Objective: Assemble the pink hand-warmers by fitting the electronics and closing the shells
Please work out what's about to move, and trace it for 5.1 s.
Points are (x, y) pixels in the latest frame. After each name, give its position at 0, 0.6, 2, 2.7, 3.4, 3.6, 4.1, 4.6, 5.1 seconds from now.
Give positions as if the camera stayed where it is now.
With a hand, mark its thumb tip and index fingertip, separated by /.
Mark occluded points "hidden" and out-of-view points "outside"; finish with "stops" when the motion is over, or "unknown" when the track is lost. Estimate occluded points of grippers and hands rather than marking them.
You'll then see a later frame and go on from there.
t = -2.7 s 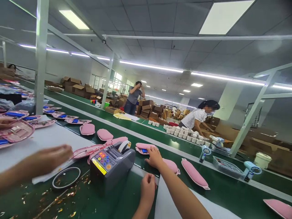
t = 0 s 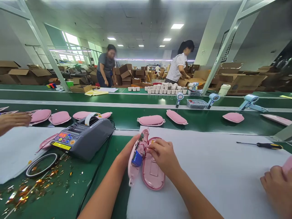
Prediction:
pink oval hand-warmer: (146, 163) (148, 165) (149, 163) (154, 167) (155, 167) (154, 167) stops
left hand: (141, 134)/(151, 138) (146, 139)/(153, 137) (147, 137)/(156, 144) (150, 139)/(156, 155) (152, 140)/(157, 135) (151, 139)/(156, 134) (150, 141)/(153, 138) stops
right hand: (148, 149)/(147, 152) (151, 144)/(148, 148) (150, 142)/(149, 148) (151, 146)/(153, 150) (153, 140)/(154, 134) (156, 139)/(156, 134) (155, 148)/(154, 147) (161, 136)/(159, 137) (158, 138)/(160, 140)

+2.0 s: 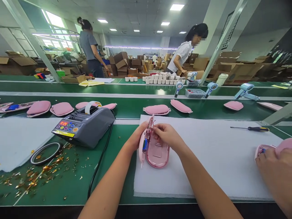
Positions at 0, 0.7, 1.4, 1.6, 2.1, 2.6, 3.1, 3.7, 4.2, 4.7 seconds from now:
pink oval hand-warmer: (152, 146) (157, 149) (157, 150) (157, 149) (156, 148) (156, 148) (156, 148) (155, 148) (159, 148) (159, 148)
left hand: (150, 122)/(158, 128) (153, 124)/(158, 139) (154, 125)/(158, 121) (153, 125)/(158, 121) (153, 126)/(155, 124) (153, 125)/(155, 123) (153, 125)/(155, 123) (153, 126)/(155, 123) (155, 126)/(157, 122) (156, 127)/(158, 120)
right hand: (152, 128)/(152, 133) (153, 131)/(155, 135) (154, 126)/(155, 121) (158, 125)/(158, 120) (157, 132)/(156, 131) (163, 122)/(160, 123) (161, 123)/(163, 125) (157, 129)/(157, 130) (160, 132)/(159, 133) (160, 133)/(157, 135)

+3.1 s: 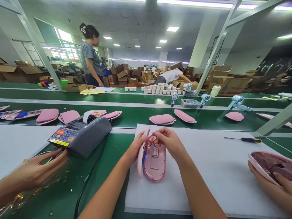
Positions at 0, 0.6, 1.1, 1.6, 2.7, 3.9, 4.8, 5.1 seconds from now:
pink oval hand-warmer: (150, 158) (149, 159) (152, 158) (153, 159) (155, 162) (141, 147) stops
right hand: (154, 133)/(156, 135) (151, 139)/(151, 140) (153, 142)/(152, 143) (154, 143)/(151, 145) (157, 146)/(158, 149) (145, 137)/(148, 133) stops

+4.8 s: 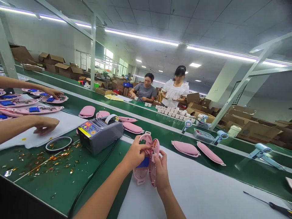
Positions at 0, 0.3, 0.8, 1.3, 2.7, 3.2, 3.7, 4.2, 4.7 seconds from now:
left hand: (145, 151)/(153, 150) (147, 147)/(151, 150) (141, 149)/(147, 142) (142, 151)/(148, 145) (149, 143)/(149, 137) (149, 141)/(149, 138) (147, 148)/(150, 139) (143, 154)/(147, 141) (142, 153)/(146, 141)
right hand: (157, 153)/(156, 151) (157, 153)/(156, 152) (154, 154)/(154, 151) (153, 153)/(154, 151) (151, 152)/(152, 153) (151, 152)/(148, 154) (152, 157)/(152, 153) (148, 157)/(149, 150) (147, 156)/(148, 150)

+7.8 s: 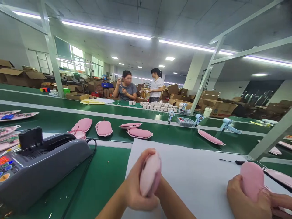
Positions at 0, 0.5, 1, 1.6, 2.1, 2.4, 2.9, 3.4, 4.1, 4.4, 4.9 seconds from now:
pink oval hand-warmer: (151, 175) (145, 179) (150, 192) (147, 178) (143, 153) (144, 156) (142, 155) (139, 162) (152, 207) (153, 214) (157, 159)
left hand: (155, 200)/(155, 154) (153, 177)/(153, 146) unknown

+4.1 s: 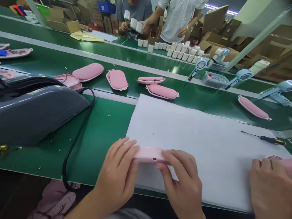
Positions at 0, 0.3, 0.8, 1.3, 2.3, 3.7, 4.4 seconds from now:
pink oval hand-warmer: (150, 155) (150, 160) (162, 119) (184, 93) (192, 93) stops
pink oval hand-warmer: (151, 80) (151, 80) (151, 80) (151, 80) (148, 116) (160, 142) (162, 143)
left hand: (135, 160)/(141, 149) (143, 155)/(149, 150) (148, 105)/(149, 99) (148, 118)/(153, 119) (158, 127)/(141, 91) (162, 131)/(170, 121) (164, 137)/(177, 121)
right hand: (162, 161)/(161, 153) (162, 159)/(161, 152) (179, 117)/(177, 116) (188, 85)/(191, 83) (138, 93)/(144, 88) (176, 145)/(174, 142) (167, 125)/(168, 128)

